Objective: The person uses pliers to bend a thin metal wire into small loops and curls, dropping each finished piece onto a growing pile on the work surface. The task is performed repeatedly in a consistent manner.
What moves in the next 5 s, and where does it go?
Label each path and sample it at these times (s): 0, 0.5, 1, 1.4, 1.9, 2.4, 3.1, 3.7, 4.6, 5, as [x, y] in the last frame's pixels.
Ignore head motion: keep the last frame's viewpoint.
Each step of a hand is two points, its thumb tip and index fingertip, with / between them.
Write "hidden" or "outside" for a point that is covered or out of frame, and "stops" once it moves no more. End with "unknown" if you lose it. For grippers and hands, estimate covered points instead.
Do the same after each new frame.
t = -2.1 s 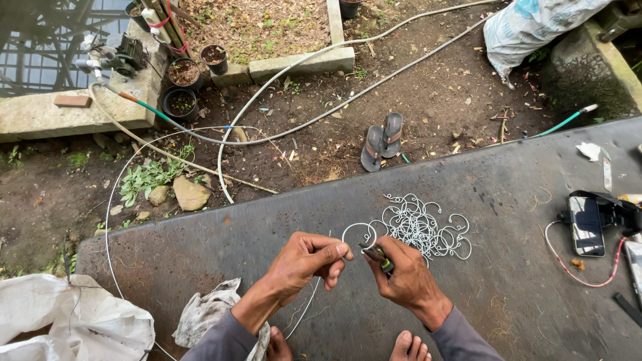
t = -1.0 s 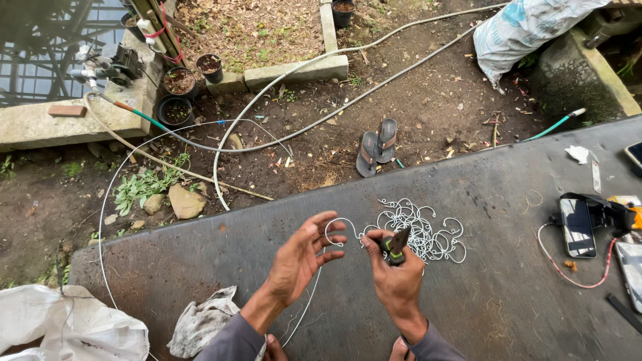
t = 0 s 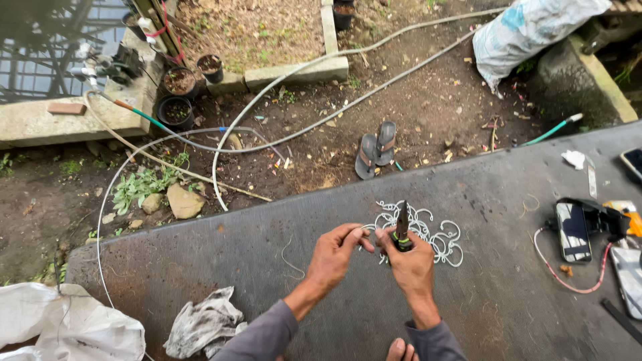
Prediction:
green and black pliers: [402, 231] [442, 271] [322, 284] [345, 262] [358, 234] [360, 242] [340, 250] [344, 252] [404, 297] [403, 272]
long thin metal wire: [98, 241] [98, 241] [98, 241] [18, 344] [19, 294] [20, 242] [16, 253] [18, 247] [1, 259] outside
left hand: [361, 230]/[370, 231] [221, 289]/[231, 276] [126, 345]/[143, 320] [139, 346]/[148, 325] [217, 293]/[213, 293] [312, 202]/[323, 204] [333, 220]/[338, 213] [335, 223]/[340, 212] [347, 259]/[339, 272] [348, 249]/[337, 267]
right hand: [379, 233]/[380, 235] [426, 268]/[428, 274] [309, 286]/[311, 277] [335, 269]/[339, 261] [344, 241]/[346, 229] [343, 246]/[344, 245] [336, 247]/[329, 265] [342, 245]/[335, 264] [413, 334]/[425, 323] [406, 284]/[411, 273]

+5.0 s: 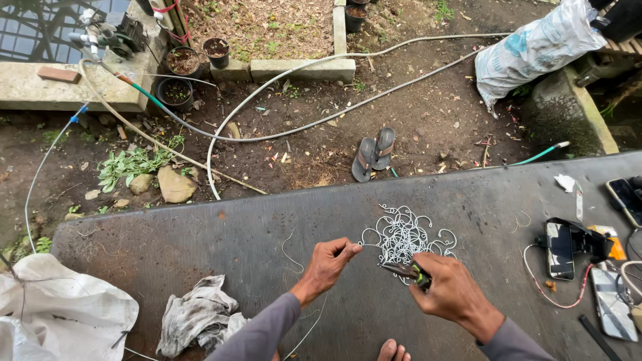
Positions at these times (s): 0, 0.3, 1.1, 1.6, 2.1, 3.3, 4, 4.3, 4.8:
green and black pliers: [411, 273] [399, 263] [388, 253] [387, 251] [387, 254] [362, 254] [354, 261] [361, 249] [372, 270]
long thin metal wire: [27, 216] [39, 213] [40, 210] [38, 209] [29, 214] [33, 214] [42, 219] [50, 217] [50, 216]
curled wire hook: hidden hidden [361, 229] [360, 227] [360, 227] [342, 221] [344, 221] [346, 222] [347, 260]
left hand: [359, 247]/[345, 264] [359, 239]/[353, 259] [354, 238]/[349, 262] [351, 236]/[345, 262] [356, 238]/[354, 266] [330, 246]/[339, 251] [330, 239]/[341, 229] [330, 238]/[341, 230] [337, 263]/[350, 244]
right hand: [413, 284]/[419, 273] [401, 263]/[406, 253] [394, 250]/[397, 245] [394, 248]/[396, 240] [395, 249]/[399, 244] [355, 265]/[369, 265] [349, 279]/[365, 257] [368, 266]/[377, 243] [382, 295]/[387, 291]

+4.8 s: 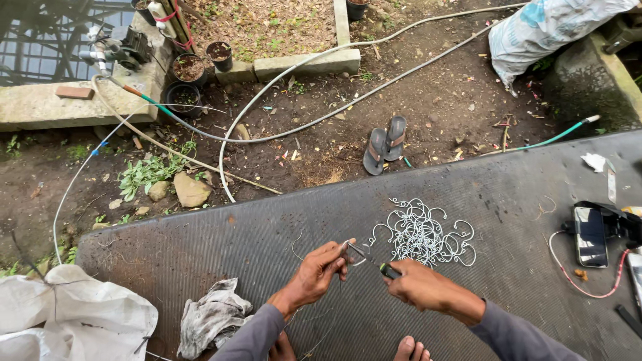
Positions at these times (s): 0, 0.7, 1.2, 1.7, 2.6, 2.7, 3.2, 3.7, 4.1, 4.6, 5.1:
green and black pliers: [381, 266] [370, 259] [367, 250] [356, 276] [354, 246] [349, 245] [335, 248] [337, 244] [350, 224] [374, 221] [381, 224]
long thin metal wire: [55, 229] [58, 221] [56, 230] [49, 220] [84, 219] [87, 220] [77, 221] [75, 221] [71, 240] stops
curled wire hook: [354, 257] [326, 253] [333, 258] [354, 231] [337, 226] [337, 228] [342, 228] [339, 226] [318, 206] [347, 211] [356, 225]
left hand: [343, 260]/[356, 241] [331, 252]/[332, 225] [338, 253]/[346, 234] [338, 257]/[347, 242] [338, 213]/[347, 217] [338, 214]/[348, 217] [341, 218]/[351, 220] [337, 214]/[347, 215] [299, 194]/[316, 191] [326, 203]/[345, 185] [339, 211]/[347, 198]
right hand: [392, 291]/[397, 287] [387, 280]/[389, 262] [387, 251]/[386, 239] [359, 300]/[351, 292] [378, 252]/[373, 234] [373, 250]/[369, 231] [358, 250]/[355, 235] [364, 248]/[362, 241] [368, 226]/[369, 223] [360, 223]/[358, 227] [377, 229]/[384, 214]

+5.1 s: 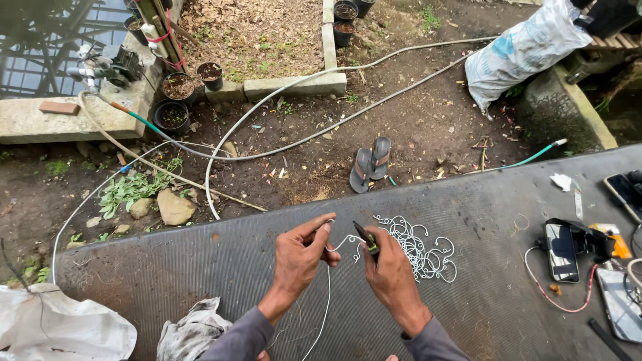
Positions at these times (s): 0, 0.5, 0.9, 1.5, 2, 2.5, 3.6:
green and black pliers: [368, 240] [371, 235] [369, 238] [379, 302] [385, 336] [385, 324] [392, 278]
curled wire hook: [344, 241] [350, 246] [348, 237] [339, 279] [355, 298] [357, 280] [350, 250]
left hand: [327, 227]/[335, 215] [336, 233]/[346, 224] [334, 237]/[342, 235] [334, 281]/[343, 273] [352, 296]/[359, 291] [350, 284]/[359, 275] [338, 271]/[353, 296]
right hand: [364, 245]/[370, 230] [383, 241]/[384, 221] [382, 242]/[384, 227] [373, 326]/[402, 341] [396, 352]/outside [397, 347]/outside [373, 290]/[381, 284]

